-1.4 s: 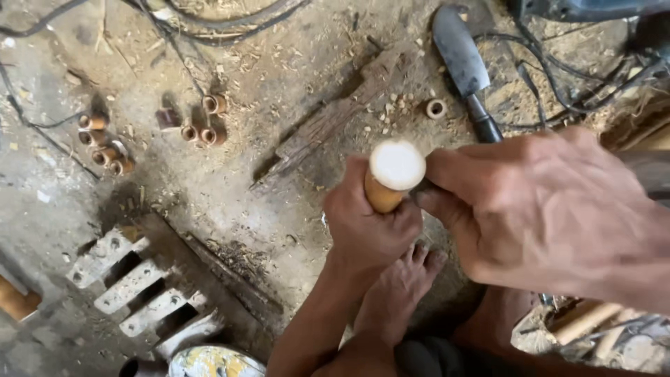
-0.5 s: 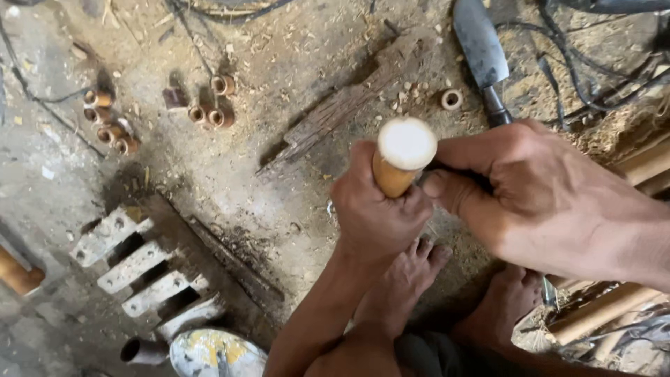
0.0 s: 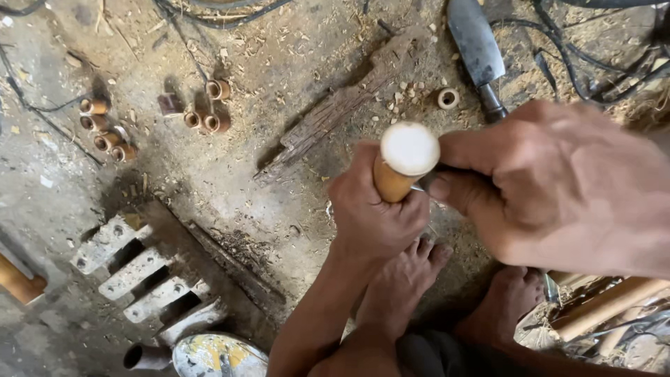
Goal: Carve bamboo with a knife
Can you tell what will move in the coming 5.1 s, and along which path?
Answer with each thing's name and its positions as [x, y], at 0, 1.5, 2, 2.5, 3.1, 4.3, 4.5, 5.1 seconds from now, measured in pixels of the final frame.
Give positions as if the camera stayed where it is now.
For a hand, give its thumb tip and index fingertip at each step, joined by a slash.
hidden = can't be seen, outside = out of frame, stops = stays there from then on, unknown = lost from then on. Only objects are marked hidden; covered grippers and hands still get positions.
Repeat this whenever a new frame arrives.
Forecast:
bamboo tube with carved hole: [398, 175] [359, 165] [361, 146] [364, 171] [371, 154] [358, 153] [362, 151] [356, 153]
carving knife with long black handle: [445, 176] [399, 178] [474, 228] [482, 203] [398, 145] [427, 164] [404, 151] [509, 174]
left hand: [418, 186]/[401, 169] [406, 176]/[378, 155] [394, 137]/[387, 118] [404, 136]/[396, 138] [419, 150]/[398, 148] [389, 145]/[380, 146] [401, 147]/[379, 148] [406, 135]/[384, 135]
right hand: [441, 183]/[437, 181] [398, 188]/[394, 207] [410, 143]/[408, 187] [422, 171]/[396, 126] [462, 205]/[432, 176] [399, 171]/[404, 189] [423, 191]/[414, 166] [439, 111]/[434, 115]

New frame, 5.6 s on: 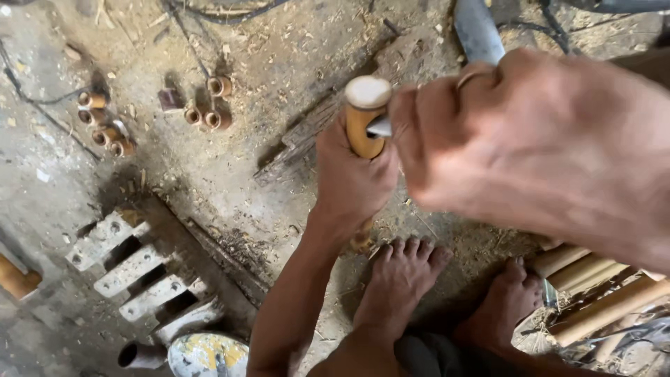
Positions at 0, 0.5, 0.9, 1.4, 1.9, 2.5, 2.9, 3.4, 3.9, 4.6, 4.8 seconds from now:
bamboo tube with carved hole: [365, 152] [345, 134] [397, 152] [414, 160] [409, 176] [426, 158] [424, 154] [331, 129] [349, 123] [400, 147] [403, 145]
carving knife with long black handle: [383, 127] [534, 223] [594, 261] [603, 262] [591, 268] [636, 267] [498, 155] [515, 223] [543, 260] [529, 145] [558, 137]
left hand: [401, 131]/[394, 122] [393, 187]/[374, 78] [474, 248]/[445, 115] [448, 195]/[430, 114] [471, 211]/[420, 110] [505, 223]/[441, 103] [488, 187]/[406, 91] [346, 109]/[331, 86] [412, 187]/[401, 99] [439, 153]/[396, 85] [458, 158]/[393, 71]
right hand: [430, 129]/[499, 137] [484, 153]/[460, 174] [474, 192]/[451, 229] [493, 202]/[488, 241] [473, 193]/[482, 249] [495, 187]/[502, 239] [499, 169]/[499, 197] [439, 149]/[446, 198] [433, 162]/[433, 208] [496, 159]/[504, 186] [472, 147]/[554, 120]

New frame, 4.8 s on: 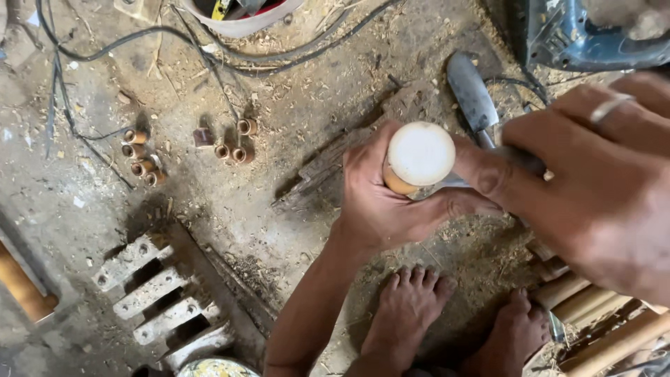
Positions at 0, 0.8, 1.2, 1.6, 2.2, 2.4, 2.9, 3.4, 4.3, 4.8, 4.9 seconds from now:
bamboo tube with carved hole: [406, 176] [416, 173] [401, 171] [392, 159] [385, 156] [393, 170] [397, 179] [408, 167] [361, 148] [384, 144] [390, 142]
carving knife with long black handle: [523, 170] [510, 165] [502, 180] [494, 164] [465, 177] [527, 242] [550, 247] [565, 259] [493, 214] [526, 257] [534, 246]
left hand: [451, 186]/[398, 120] [447, 166]/[424, 137] [426, 163]/[389, 119] [426, 148]/[403, 119] [433, 140]/[408, 111] [418, 196]/[406, 130] [455, 215]/[402, 132] [444, 202]/[386, 118] [363, 132]/[367, 110] [415, 183]/[420, 126] [400, 127]/[419, 146]
right hand: [459, 177]/[521, 157] [477, 170]/[562, 184] [461, 172]/[443, 139] [465, 147]/[438, 115] [453, 198]/[475, 223] [475, 185]/[454, 223] [459, 196]/[450, 233] [462, 165]/[467, 213] [447, 153]/[449, 185] [425, 162]/[425, 198] [436, 164]/[441, 203]

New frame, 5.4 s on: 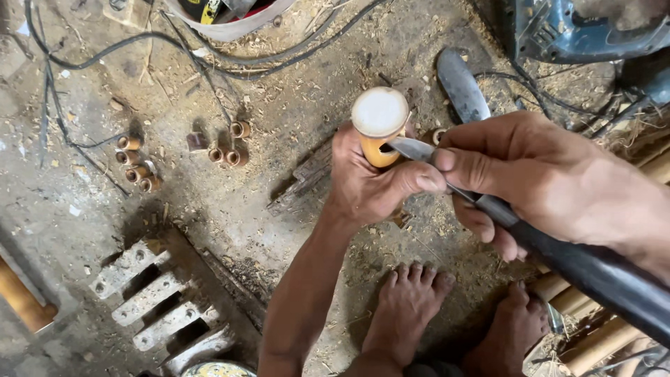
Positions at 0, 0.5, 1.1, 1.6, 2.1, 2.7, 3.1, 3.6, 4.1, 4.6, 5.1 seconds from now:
bamboo tube with carved hole: [382, 152] [386, 149] [412, 137] [401, 132] [408, 129] [385, 124] [395, 120] [408, 118] [385, 166] [388, 167] [402, 153]
carving knife with long black handle: [529, 236] [516, 219] [569, 216] [555, 228] [561, 198] [533, 183] [514, 168] [578, 184] [538, 184] [501, 145] [447, 99]
left hand: [436, 171]/[419, 146] [420, 165]/[413, 111] [468, 143]/[431, 91] [449, 150]/[429, 90] [464, 139]/[425, 81] [436, 129]/[418, 90] [445, 107]/[425, 81] [455, 99]/[444, 69] [431, 119]/[413, 116] [433, 134]/[422, 111] [448, 113]/[429, 103]
right hand: [433, 160]/[434, 199] [453, 154]/[461, 185] [467, 134]/[481, 182] [463, 145]/[467, 195] [466, 117]/[462, 165] [464, 133]/[443, 80] [462, 114]/[477, 85] [463, 109]/[499, 146] [468, 118]/[490, 148] [450, 120]/[455, 121] [461, 95]/[472, 81]

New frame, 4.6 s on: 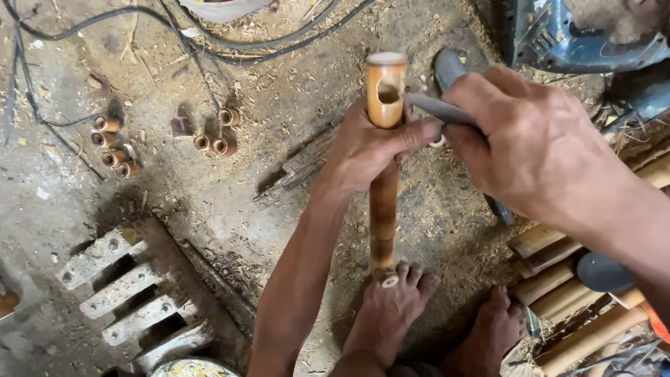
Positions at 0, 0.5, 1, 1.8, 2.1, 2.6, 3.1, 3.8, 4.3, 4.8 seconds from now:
bamboo tube with carved hole: [385, 164] [399, 151] [398, 152] [392, 153] [399, 150] [401, 141] [389, 156] [387, 144] [392, 139] [380, 143]
carving knife with long black handle: [502, 149] [451, 97] [550, 114] [540, 103] [558, 161] [426, 125] [543, 105] [426, 136] [425, 126] [534, 152]
left hand: [434, 133]/[423, 109] [449, 113]/[430, 101] [432, 116]/[417, 107] [423, 120]/[410, 96] [431, 120]/[404, 93] [423, 130]/[401, 116] [431, 126]/[420, 121] [417, 122]/[397, 120] [420, 121]/[399, 114] [403, 114]/[385, 107]
right hand: [453, 119]/[457, 121] [467, 94]/[478, 81] [450, 85]/[479, 89] [430, 94]/[460, 85] [451, 142]/[443, 82] [451, 124]/[431, 117] [464, 115]/[433, 91] [423, 130]/[418, 155] [439, 127]/[436, 159] [437, 125]/[440, 136]

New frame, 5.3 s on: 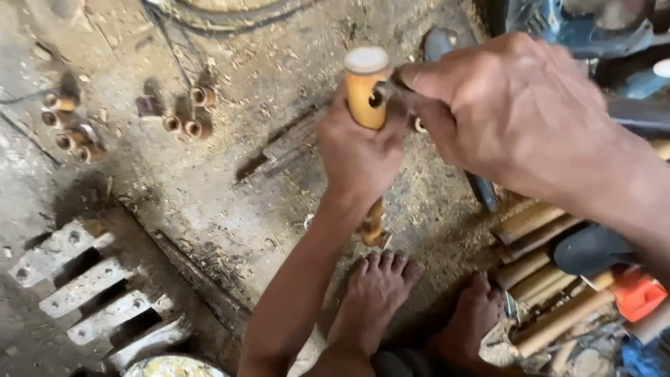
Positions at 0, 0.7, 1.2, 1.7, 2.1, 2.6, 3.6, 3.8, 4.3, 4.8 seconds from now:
bamboo tube with carved hole: [368, 134] [356, 145] [370, 139] [371, 138] [369, 146] [377, 142] [449, 183] [471, 190] [479, 181] [519, 184]
carving knife with long black handle: [529, 107] [544, 85] [533, 91] [415, 104] [523, 113] [415, 113] [385, 158] [392, 152] [385, 157] [396, 154]
left hand: [400, 99]/[389, 99] [399, 106]/[389, 106] [403, 110]/[399, 101] [395, 96]/[379, 92] [410, 127]/[401, 123] [409, 117]/[403, 94] [568, 166]/[548, 157] [561, 184]/[545, 167] [590, 188]/[585, 166] [637, 194]/[656, 152]
right hand: [430, 86]/[443, 123] [438, 72]/[410, 63] [428, 89]/[402, 69] [402, 105]/[392, 133] [444, 101]/[436, 106] [409, 116]/[416, 148] [410, 194]/[412, 181] [403, 193]/[410, 169] [369, 190]/[394, 150] [378, 198]/[398, 156]

